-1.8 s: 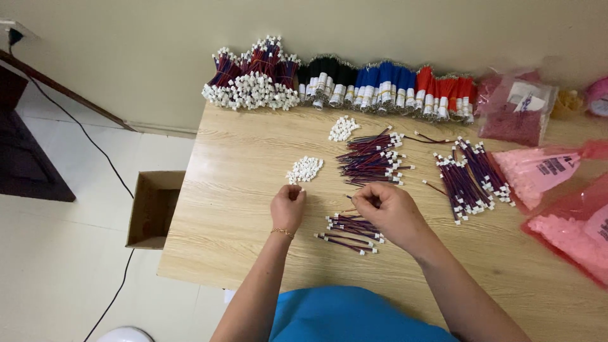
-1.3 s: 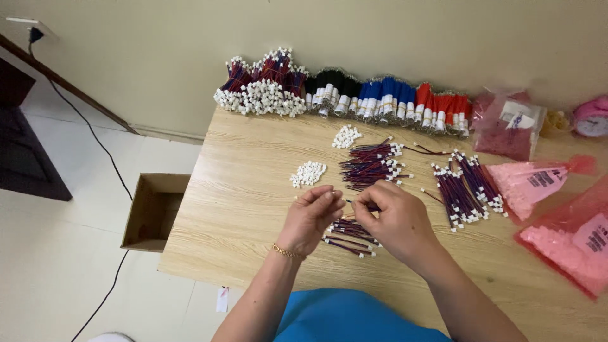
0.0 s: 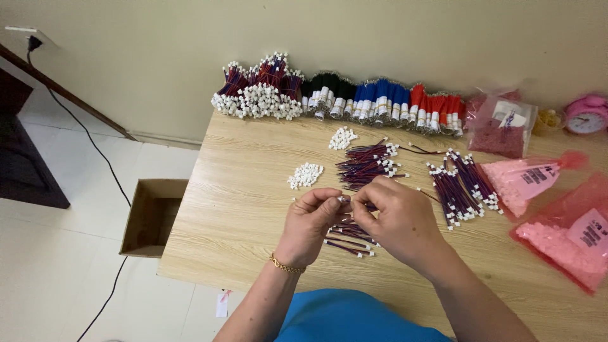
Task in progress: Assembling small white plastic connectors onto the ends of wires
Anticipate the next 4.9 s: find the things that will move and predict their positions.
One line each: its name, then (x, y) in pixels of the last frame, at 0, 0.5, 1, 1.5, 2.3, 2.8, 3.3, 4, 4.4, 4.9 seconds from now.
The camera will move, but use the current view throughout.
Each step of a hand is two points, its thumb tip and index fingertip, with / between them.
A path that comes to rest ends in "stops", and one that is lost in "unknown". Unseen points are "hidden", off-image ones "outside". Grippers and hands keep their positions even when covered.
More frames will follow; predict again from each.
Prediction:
red and blue wire pair: (361, 202) (358, 197) (359, 196) (360, 196) (354, 223) (359, 217) hidden hidden hidden hidden
red and blue wire pair: (368, 188) (368, 188) (368, 188) (368, 188) (368, 188) (371, 190) (391, 186) (363, 205) (355, 200) (355, 199)
small white plastic connector: (341, 199) (343, 195) (342, 192) (343, 193) (334, 218) hidden hidden hidden hidden hidden
left hand: (335, 199)/(338, 193) (338, 197)/(341, 192) (335, 194)/(341, 188) (336, 195)/(341, 188) (330, 227)/(331, 223) (334, 216)/(335, 206) (388, 193)/(392, 185) (355, 207)/(355, 209) (343, 195)/(341, 179) (349, 196)/(348, 194)
right hand: (356, 205)/(359, 210) (355, 198)/(354, 202) (356, 196)/(360, 200) (359, 196)/(363, 201) (377, 211)/(379, 206) (383, 201)/(386, 197) (391, 192)/(392, 185) (371, 202)/(370, 195) (365, 204)/(362, 204) (363, 203)/(359, 205)

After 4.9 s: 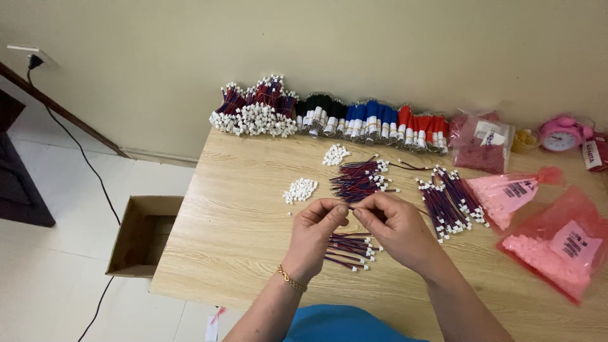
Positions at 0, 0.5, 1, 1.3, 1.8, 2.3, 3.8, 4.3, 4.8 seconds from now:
red and blue wire pair: (352, 208) (348, 214) (349, 226) (359, 211) stops
small white plastic connector: (289, 214) (289, 214) (302, 209) (311, 205) (333, 197) (337, 203) stops
left hand: (345, 207)/(345, 205) (342, 218)/(341, 215) (289, 217)/(284, 210) (293, 215)/(290, 214) (328, 190)/(334, 191) (330, 195)/(337, 198) stops
right hand: (359, 212)/(356, 214) (352, 217)/(345, 215) (341, 231)/(343, 232) (355, 215)/(355, 217) (350, 206)/(354, 209) stops

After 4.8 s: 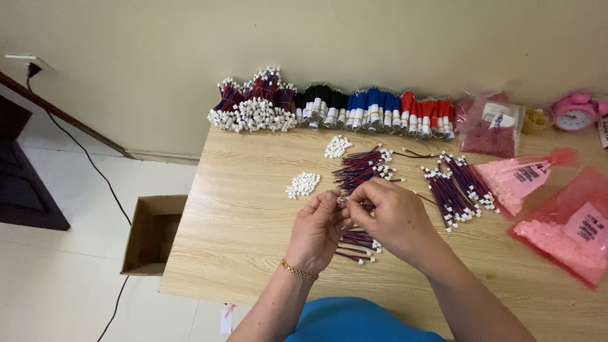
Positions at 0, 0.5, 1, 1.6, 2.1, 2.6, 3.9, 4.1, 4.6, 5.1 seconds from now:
red and blue wire pair: (360, 202) (360, 203) (359, 202) (357, 198) (358, 197) (358, 199) (358, 197) (353, 208) (352, 231) hidden
small white plastic connector: (341, 199) (342, 200) (342, 200) (342, 194) (343, 194) (342, 196) (348, 194) (343, 202) (334, 225) hidden
left hand: (332, 195)/(338, 196) (331, 195)/(338, 198) (332, 196)/(338, 197) (334, 193)/(338, 192) (336, 192)/(341, 195) (334, 188)/(340, 190) (343, 190)/(347, 192) (339, 201)/(343, 202) (328, 226)/(326, 224) (349, 198)/(349, 186)
right hand: (352, 202)/(356, 205) (354, 203)/(357, 205) (353, 204)/(357, 206) (349, 200)/(351, 204) (351, 198)/(348, 200) (353, 197)/(357, 202) (354, 197)/(361, 201) (349, 206)/(354, 207) (386, 198)/(396, 192) (397, 176)/(399, 171)

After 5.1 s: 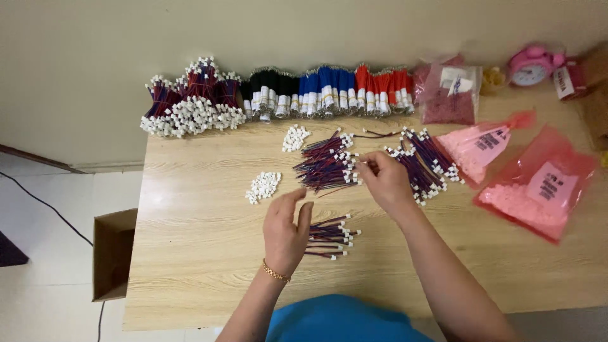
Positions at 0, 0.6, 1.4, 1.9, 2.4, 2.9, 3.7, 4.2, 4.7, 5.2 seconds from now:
red and blue wire pair: (344, 165) (327, 208) (305, 216) (301, 210) (305, 208) (304, 204) (325, 214) (330, 213) (323, 200) (316, 213)
left hand: (308, 203)/(306, 190) (325, 207)/(331, 198) (298, 221)/(300, 222) (285, 207)/(292, 205) (294, 206)/(296, 204) (292, 202)/(298, 202) (274, 215)/(273, 213) (273, 198)/(270, 194) (285, 188)/(279, 181) (288, 207)/(294, 193)
right hand: (358, 168)/(359, 162) (334, 195)/(331, 187) (311, 212)/(309, 204) (312, 211)/(313, 211) (313, 213)/(315, 216) (312, 205)/(310, 210) (319, 217)/(321, 215) (326, 214)/(327, 215) (321, 205)/(320, 207) (307, 217)/(313, 222)

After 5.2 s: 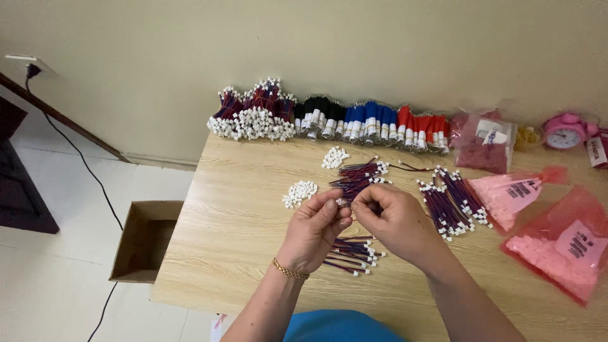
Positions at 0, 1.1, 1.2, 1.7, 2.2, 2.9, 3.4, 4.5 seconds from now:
red and blue wire pair: (363, 206) (360, 204) (356, 200) (358, 202) (356, 204) (343, 243) hidden hidden
red and blue wire pair: (368, 206) (368, 206) (368, 206) (368, 206) (368, 206) (368, 206) (370, 201) (353, 202)
small white plastic connector: (340, 201) (344, 202) (341, 197) (342, 197) (345, 201) (326, 238) hidden hidden
left hand: (333, 203)/(340, 192) (338, 203)/(344, 197) (334, 200)/(339, 192) (337, 198)/(343, 189) (339, 199)/(344, 191) (321, 242)/(322, 238) (345, 204)/(345, 194) (347, 207)/(352, 209)
right hand: (355, 208)/(358, 213) (355, 208)/(353, 211) (355, 205)/(350, 198) (356, 200)/(359, 205) (356, 198)/(359, 203) (387, 217)/(393, 208) (396, 207)/(396, 202) (357, 203)/(359, 200)

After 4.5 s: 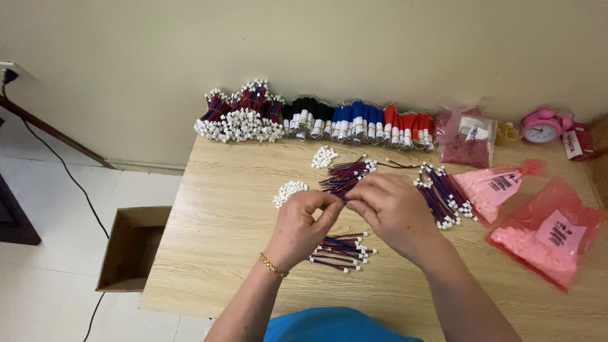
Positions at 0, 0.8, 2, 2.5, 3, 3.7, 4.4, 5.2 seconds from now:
red and blue wire pair: (345, 199) (340, 193) (351, 204) (350, 206) (349, 211) (349, 207) stops
small white plastic connector: hidden hidden (292, 206) (328, 205) (334, 209) (335, 203) stops
left hand: (340, 204)/(345, 207) (331, 197)/(333, 197) (294, 210)/(290, 207) (327, 209)/(328, 200) (330, 209)/(334, 207) (330, 204)/(334, 204) (328, 200)/(333, 197) (326, 204)/(330, 197)
right hand: (349, 200)/(351, 197) (348, 193)/(343, 190) (347, 209)/(347, 210) (345, 207)/(349, 211) (345, 214)/(347, 216) (348, 206)/(349, 208) (350, 206)/(350, 208) (348, 206)/(351, 213)

